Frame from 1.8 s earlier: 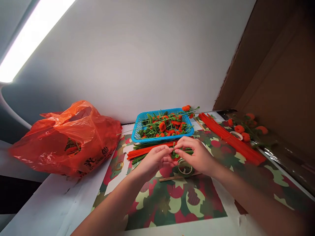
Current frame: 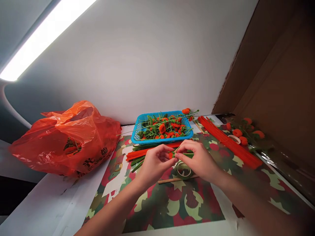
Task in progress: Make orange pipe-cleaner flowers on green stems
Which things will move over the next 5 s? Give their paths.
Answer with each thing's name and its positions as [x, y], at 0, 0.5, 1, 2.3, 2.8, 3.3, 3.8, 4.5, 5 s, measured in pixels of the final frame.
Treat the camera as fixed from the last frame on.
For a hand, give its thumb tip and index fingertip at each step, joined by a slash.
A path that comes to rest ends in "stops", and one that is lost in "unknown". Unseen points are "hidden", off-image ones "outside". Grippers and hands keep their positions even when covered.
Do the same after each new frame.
orange pipe-cleaner flower on green stem: [171, 155] [171, 155] [175, 157] [166, 152] [173, 152] [171, 149] [169, 149] [173, 151] [173, 151]
left hand: [179, 159]/[174, 154] [179, 159]/[172, 153] [174, 154]/[175, 151] [169, 152]/[174, 149] [176, 156]/[171, 148] [174, 152]/[173, 147] [175, 153]/[171, 142] [173, 149]/[169, 140] [177, 155]/[173, 143]
right hand: [177, 153]/[178, 157] [175, 153]/[177, 159] [186, 137]/[182, 135] [177, 146]/[171, 147] [176, 154]/[175, 149] [176, 154]/[170, 149] [177, 156]/[168, 149] [173, 154]/[171, 148] [174, 154]/[172, 149]

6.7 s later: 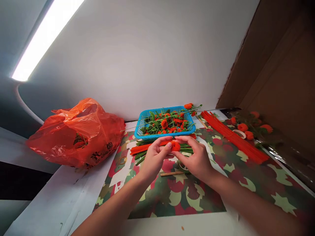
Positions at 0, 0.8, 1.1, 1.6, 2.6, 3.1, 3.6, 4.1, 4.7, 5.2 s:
left hand: [173, 143]/[173, 138] [172, 145]/[171, 137] [173, 144]/[176, 139] [170, 140]/[173, 138] [176, 150]/[174, 141] [173, 150]/[173, 148] [171, 143]/[173, 142] [171, 143]/[172, 150] [168, 142]/[171, 140] [171, 149]/[173, 149]
right hand: [174, 150]/[174, 139] [173, 152]/[176, 133] [174, 149]/[173, 140] [174, 149]/[173, 142] [176, 147]/[178, 145] [176, 149]/[176, 148] [174, 151]/[173, 142] [174, 151]/[174, 144] [174, 149]/[177, 146] [178, 147]/[178, 147]

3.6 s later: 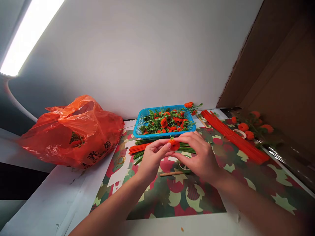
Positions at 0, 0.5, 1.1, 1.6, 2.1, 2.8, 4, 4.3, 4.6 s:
left hand: [171, 143]/[173, 142] [171, 143]/[172, 150] [167, 142]/[171, 140] [171, 149]/[173, 149] [174, 151]/[168, 148] [75, 139]/[77, 143] [148, 155]/[151, 152] [146, 147]/[148, 150] [151, 143]/[150, 148]
right hand: [174, 151]/[173, 142] [174, 151]/[174, 144] [174, 149]/[177, 146] [178, 147]/[178, 147] [185, 139]/[182, 140] [190, 136]/[189, 134] [176, 148]/[171, 145] [176, 149]/[171, 145] [175, 147]/[172, 143]

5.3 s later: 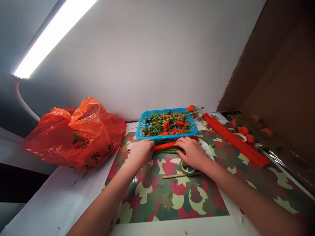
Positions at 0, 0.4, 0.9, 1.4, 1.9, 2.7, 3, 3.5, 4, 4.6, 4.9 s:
orange pipe cleaner: hidden hidden hidden [169, 140] [171, 143] [131, 154] [127, 161] [153, 151] [154, 151] [135, 164] [135, 163]
orange pipe cleaner: hidden hidden hidden [173, 138] [174, 145] [224, 138] [186, 135] [184, 147] [185, 149] [207, 171] [214, 169]
left hand: [151, 147]/[151, 151] [151, 147]/[151, 149] [156, 143]/[154, 148] [157, 142]/[157, 144] [153, 131]/[155, 132] [139, 126]/[143, 121] [162, 143]/[165, 143] [170, 147]/[171, 147] [170, 147]/[170, 148] [174, 156]/[175, 158] [174, 156]/[174, 159]
right hand: [178, 150]/[175, 147] [178, 151]/[176, 148] [178, 149]/[174, 145] [182, 138]/[181, 140] [173, 149]/[176, 159] [216, 110]/[208, 114] [189, 136]/[188, 142] [179, 147]/[182, 156] [177, 149]/[182, 158] [177, 155]/[179, 164] [176, 157]/[177, 160]

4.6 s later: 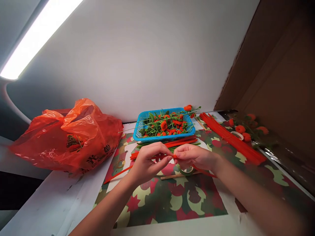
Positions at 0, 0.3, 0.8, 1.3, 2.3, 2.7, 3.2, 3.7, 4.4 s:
orange pipe cleaner: [132, 167] [131, 165] [119, 179] [127, 164] [133, 160] [157, 163] [131, 167] [147, 181] [137, 161]
orange pipe cleaner: [204, 172] [212, 169] [209, 143] [221, 156] [200, 167] [207, 135] [235, 159] [211, 141] [219, 152]
right hand: [175, 155]/[177, 165] [173, 158]/[174, 161] [174, 154]/[176, 160] [175, 154]/[180, 160] [177, 161]/[182, 164] [178, 151]/[179, 157] [176, 153]/[180, 160] stops

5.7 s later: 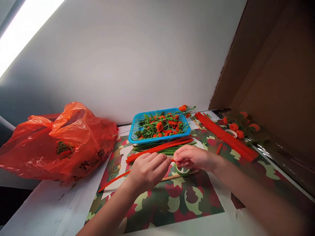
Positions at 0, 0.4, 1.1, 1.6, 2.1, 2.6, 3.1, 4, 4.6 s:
orange pipe cleaner: [127, 173] [122, 184] [109, 200] [160, 166] [157, 164] [129, 182] [130, 181] [101, 204] [123, 192]
orange pipe cleaner: [218, 151] [221, 152] [225, 161] [225, 160] [176, 126] [181, 124] [189, 126] [179, 120] [190, 138]
left hand: [167, 163]/[171, 162] [166, 162]/[169, 164] [168, 163]/[166, 166] [169, 166]/[168, 171] [168, 156]/[167, 162] [166, 159]/[165, 166] [165, 160]/[164, 167] [168, 156]/[164, 168] [165, 171]/[165, 176]
right hand: [175, 162]/[180, 164] [172, 161]/[177, 164] [175, 162]/[176, 167] [174, 163]/[175, 168] [177, 147]/[177, 149] [170, 154]/[172, 159] [172, 156]/[172, 159] [170, 155]/[169, 157] [172, 171]/[174, 174]

